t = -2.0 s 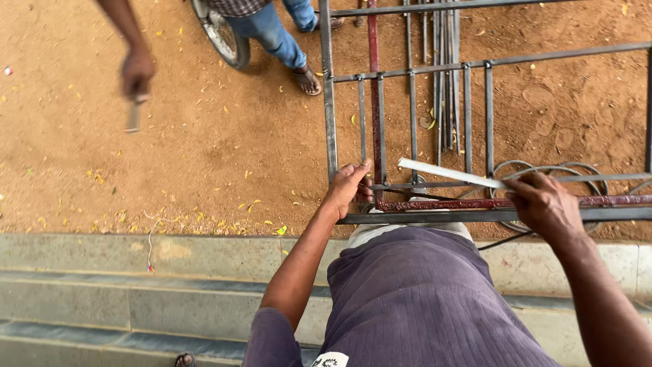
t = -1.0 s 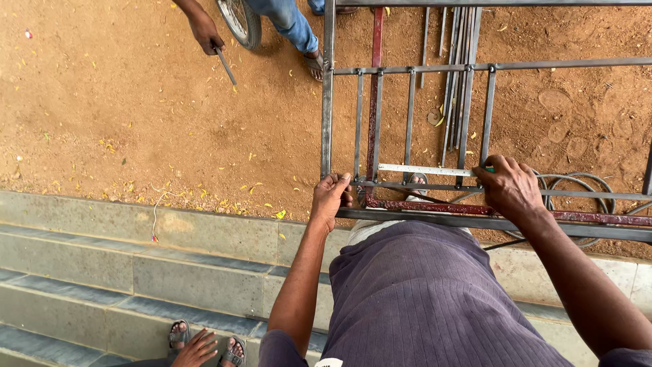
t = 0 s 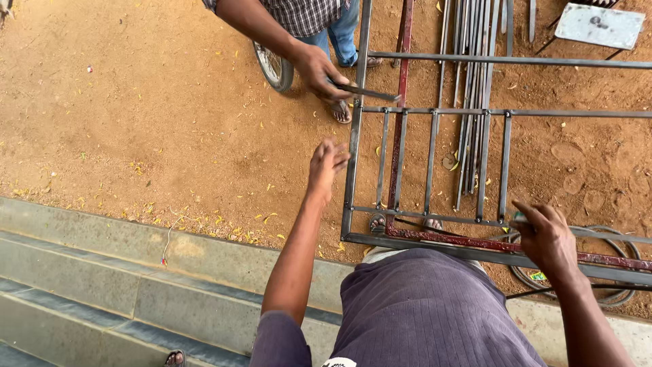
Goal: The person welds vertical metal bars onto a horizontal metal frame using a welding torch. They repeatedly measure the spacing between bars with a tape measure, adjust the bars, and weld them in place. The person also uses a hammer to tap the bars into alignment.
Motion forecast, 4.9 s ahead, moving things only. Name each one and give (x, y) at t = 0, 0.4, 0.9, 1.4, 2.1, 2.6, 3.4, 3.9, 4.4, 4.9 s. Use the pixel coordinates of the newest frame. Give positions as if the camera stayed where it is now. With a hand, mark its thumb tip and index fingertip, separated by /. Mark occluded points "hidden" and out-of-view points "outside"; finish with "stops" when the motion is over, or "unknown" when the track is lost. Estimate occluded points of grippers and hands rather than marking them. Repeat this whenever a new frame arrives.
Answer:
white and green tape measure: (521, 219) (521, 246) (520, 256) (506, 252) (490, 216) (464, 206) (517, 244) (515, 253) (512, 255) hidden
short gray steel bar: (365, 93) (365, 93) (451, 85) (429, 178) (480, 195) (453, 185) (445, 170) stops
left hand: (327, 141)/(333, 137) (369, 91)/(386, 86) (385, 112)/(391, 116) (381, 150)/(397, 155) (449, 232)/(474, 220) (456, 177)/(452, 171) (450, 165)/(450, 164) (443, 165)/(443, 150) stops
right hand: (515, 222)/(515, 203) (510, 247)/(516, 230) (508, 254)/(514, 239) (506, 232)/(504, 231) (490, 182)/(474, 182) (459, 181)/(458, 172) (515, 221)/(512, 218) (512, 227)/(512, 224) (508, 227)/(507, 226) (497, 222)/(499, 224)

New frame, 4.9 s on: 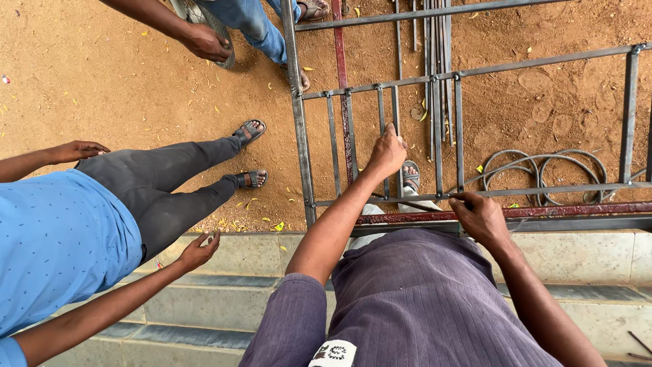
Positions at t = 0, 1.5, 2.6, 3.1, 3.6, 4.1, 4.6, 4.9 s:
left hand: (399, 144)/(390, 125) (403, 137)/(399, 123) (398, 145)/(402, 137) (399, 146)/(402, 137) (396, 149)/(400, 139) (398, 153)/(397, 141) (402, 152)/(392, 138) (401, 149)/(397, 142)
right hand: (452, 199)/(455, 197) (399, 181)/(408, 179) (395, 183)/(406, 178) (394, 183)/(406, 180) (410, 111)/(409, 106) (388, 85)/(385, 82) (389, 84)/(385, 78) (425, 66)/(429, 69)

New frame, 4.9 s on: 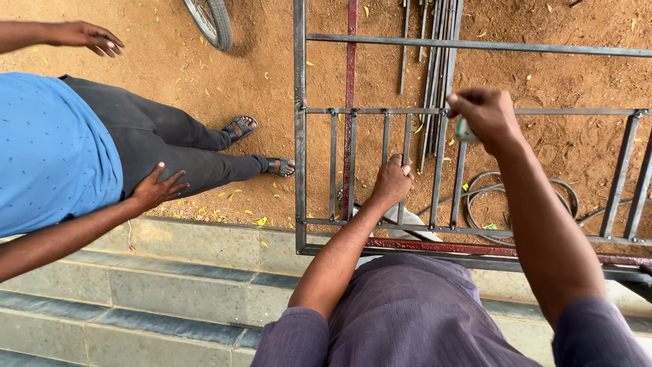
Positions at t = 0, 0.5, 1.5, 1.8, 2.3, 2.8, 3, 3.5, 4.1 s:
white and green tape measure: (466, 129) (441, 132) (480, 222) (504, 277) (551, 154) (539, 142) stops
right hand: (453, 98)/(454, 100) (437, 105)/(437, 115) outside (526, 338)/(499, 334) (519, 161)/(525, 156) (517, 152)/(519, 149) stops

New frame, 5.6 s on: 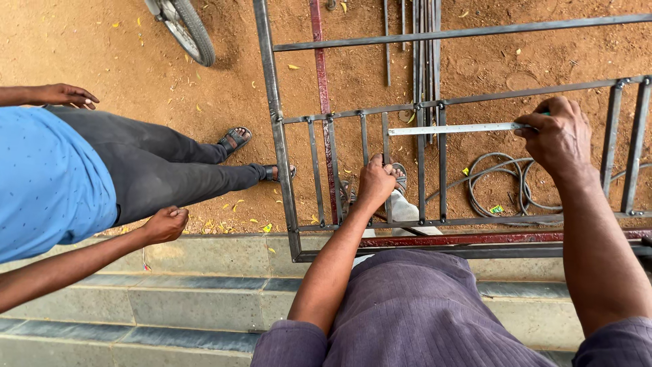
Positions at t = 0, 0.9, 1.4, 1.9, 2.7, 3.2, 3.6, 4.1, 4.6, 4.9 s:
white and green tape measure: (540, 121) (502, 131) (437, 147) (437, 156) stops
right hand: (516, 130)/(519, 127) (486, 144)/(487, 121) (423, 160)/(426, 144) (435, 154)/(433, 145) (387, 110)/(385, 102) (398, 112)/(383, 109) (400, 113)/(387, 109) (387, 112)/(385, 108) (397, 109)/(388, 109) (393, 105)/(387, 106)

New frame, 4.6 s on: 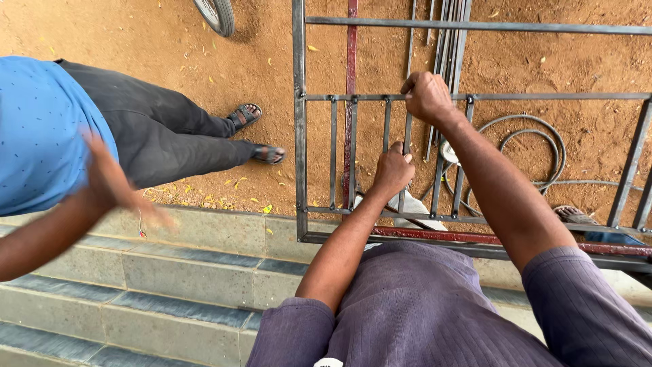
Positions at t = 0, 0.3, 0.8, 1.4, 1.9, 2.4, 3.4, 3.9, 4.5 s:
welding electrode holder with rod: hidden hidden hidden hidden (564, 231) (639, 269) hidden (524, 198) (441, 176)
right hand: (417, 96)/(406, 95) (414, 91)/(406, 91) (407, 95)/(409, 101) (422, 76)/(424, 93) (546, 215)/(550, 231) (619, 244)/(635, 259) (638, 269)/(639, 269) (497, 203)/(540, 178) (418, 194)/(454, 155)

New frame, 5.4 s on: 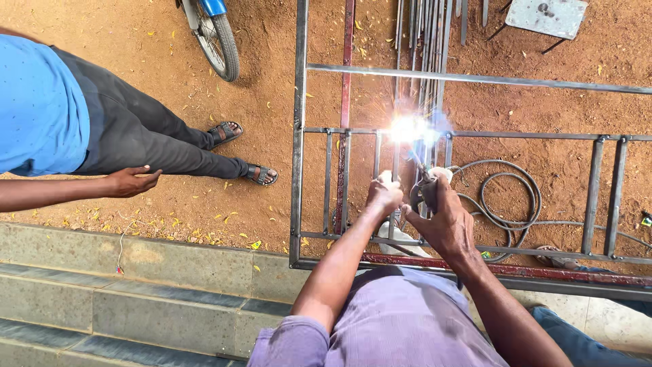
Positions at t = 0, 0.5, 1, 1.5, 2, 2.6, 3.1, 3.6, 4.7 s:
welding electrode holder with rod: (427, 197) (429, 199) (428, 198) (427, 199) (429, 199) (427, 199) (438, 200) (509, 218) (602, 304)
left hand: (395, 188)/(390, 181) (395, 190)/(387, 174) (396, 189)/(389, 178) (396, 189)/(390, 178) (395, 189)/(392, 181) (398, 190)/(396, 190) (398, 185)/(392, 179) (397, 186)/(389, 174) (398, 178)/(397, 168)
right hand: (406, 213)/(437, 176) (410, 216)/(439, 174) (409, 216)/(438, 173) (408, 216)/(438, 173) (408, 215)/(438, 173) (408, 216)/(437, 174) (417, 215)/(448, 175) (477, 227)/(529, 201) (595, 279)/(637, 322)

